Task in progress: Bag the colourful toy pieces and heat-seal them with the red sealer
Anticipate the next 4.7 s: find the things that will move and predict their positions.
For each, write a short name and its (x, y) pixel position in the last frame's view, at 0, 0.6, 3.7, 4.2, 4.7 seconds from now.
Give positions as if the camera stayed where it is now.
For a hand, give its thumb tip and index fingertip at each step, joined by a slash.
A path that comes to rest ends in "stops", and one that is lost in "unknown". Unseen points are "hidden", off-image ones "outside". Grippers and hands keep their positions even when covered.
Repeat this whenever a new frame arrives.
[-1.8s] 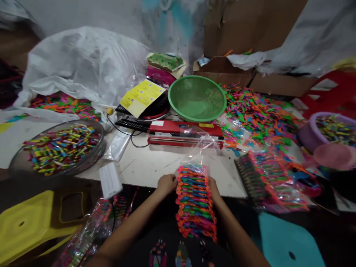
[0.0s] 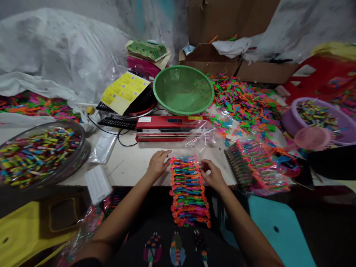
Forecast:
rack of colourful toy pieces: (189, 191) (189, 191) (189, 191) (189, 191) (181, 187)
clear plastic bag: (194, 145) (190, 145) (171, 161) (171, 163) (179, 176)
left hand: (170, 157)/(172, 152) (166, 167)/(168, 170) unknown
right hand: (200, 169)/(201, 162) (201, 172)/(199, 174) (193, 182)/(196, 184) (196, 190)/(200, 195) (202, 199)/(205, 205)

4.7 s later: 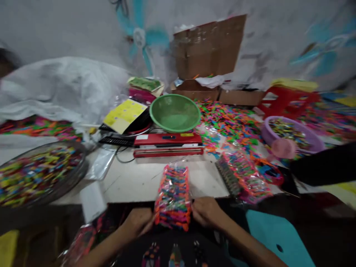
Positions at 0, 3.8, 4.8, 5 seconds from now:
rack of colourful toy pieces: (174, 197) (192, 169) stops
clear plastic bag: (174, 191) (193, 173) stops
purple basket of small toy parts: (290, 135) hidden hidden (177, 105)

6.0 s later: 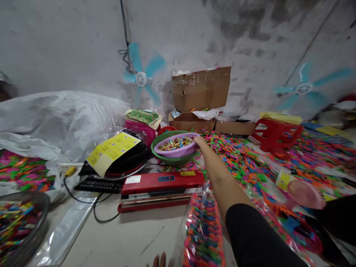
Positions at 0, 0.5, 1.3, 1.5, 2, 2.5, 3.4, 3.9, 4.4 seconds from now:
rack of colourful toy pieces: (204, 234) (204, 234) (195, 230) (196, 226) (182, 266) outside outside outside outside
clear plastic bag: (201, 230) (201, 230) (191, 230) (192, 226) (180, 219) (176, 247) (171, 253) (168, 260) outside

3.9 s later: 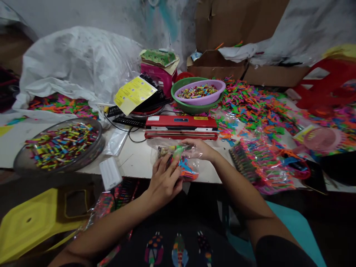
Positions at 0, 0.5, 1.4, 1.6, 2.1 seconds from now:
clear plastic bag: (180, 157) (178, 156) (181, 156) (182, 155) (187, 159)
left hand: (181, 177)/(182, 169) (159, 156)/(141, 135) (145, 143)/(141, 141) (148, 136)/(143, 130) (158, 146)/(163, 150)
right hand: (182, 156)/(177, 145) (207, 163)/(200, 140) (225, 146)/(229, 143) (232, 141)/(231, 133) (219, 148)/(221, 151)

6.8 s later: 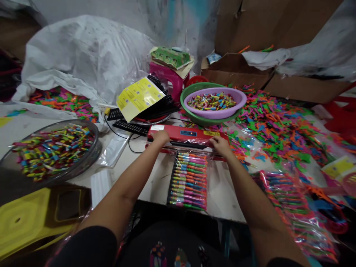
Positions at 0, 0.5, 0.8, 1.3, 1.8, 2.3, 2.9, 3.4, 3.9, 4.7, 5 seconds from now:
left hand: (172, 141)/(166, 135) (170, 139)/(166, 136) (177, 138)/(178, 134) (178, 139)/(175, 139) (172, 140)/(170, 140) (171, 137)/(168, 136) (170, 134)/(171, 130) (171, 132)/(169, 124) (171, 133)/(170, 123) (171, 133)/(169, 124) (169, 132)/(164, 122)
right hand: (210, 140)/(209, 142) (201, 142)/(202, 142) (199, 138)/(198, 140) (200, 136)/(201, 140) (209, 139)/(204, 139) (210, 138)/(206, 139) (212, 142)/(209, 139) (212, 142)/(213, 134) (211, 142)/(214, 133) (209, 141)/(209, 139) (216, 134)/(215, 135)

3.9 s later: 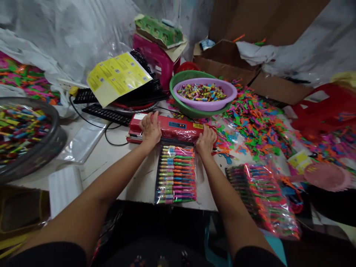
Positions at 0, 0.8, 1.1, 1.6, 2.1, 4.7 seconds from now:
rack of colourful toy pieces: (176, 174) (176, 174) (176, 174) (174, 174) (226, 183) hidden
clear plastic bag: (177, 169) (177, 169) (177, 169) (174, 171) (226, 180) hidden
left hand: (159, 123)/(157, 112) (159, 123)/(156, 112) (156, 121)/(150, 109) (170, 172)/(164, 161) (211, 203)/(212, 196) unknown
right hand: (201, 134)/(204, 125) (199, 134)/(199, 132) (207, 127)/(205, 128) (227, 140)/(226, 141) (217, 204)/(220, 181) unknown

